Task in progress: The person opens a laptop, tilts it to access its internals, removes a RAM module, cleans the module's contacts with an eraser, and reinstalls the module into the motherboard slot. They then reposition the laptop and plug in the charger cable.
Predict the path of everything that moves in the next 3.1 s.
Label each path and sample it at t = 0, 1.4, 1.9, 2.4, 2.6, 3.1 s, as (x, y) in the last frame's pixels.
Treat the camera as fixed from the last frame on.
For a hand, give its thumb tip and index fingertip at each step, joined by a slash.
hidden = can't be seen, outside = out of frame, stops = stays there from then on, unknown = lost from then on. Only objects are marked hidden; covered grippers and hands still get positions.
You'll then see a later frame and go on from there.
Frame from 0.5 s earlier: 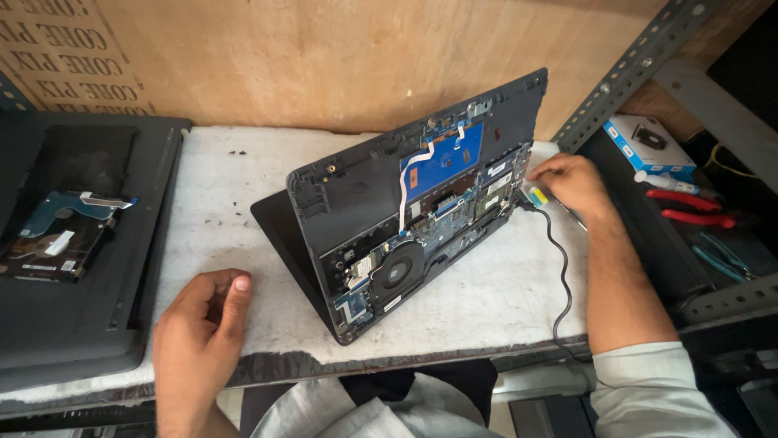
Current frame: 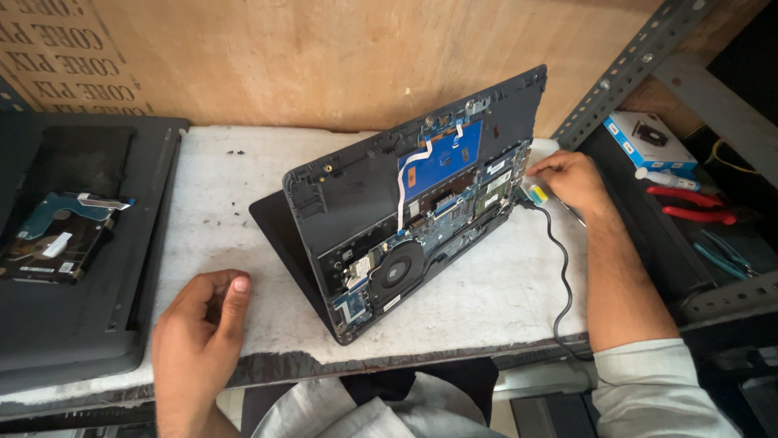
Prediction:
right hand: (541, 173)/(532, 172) (550, 145)/(539, 134) (553, 148)/(535, 130) (532, 162)/(531, 130) (531, 168)/(523, 143) (534, 168)/(532, 130)

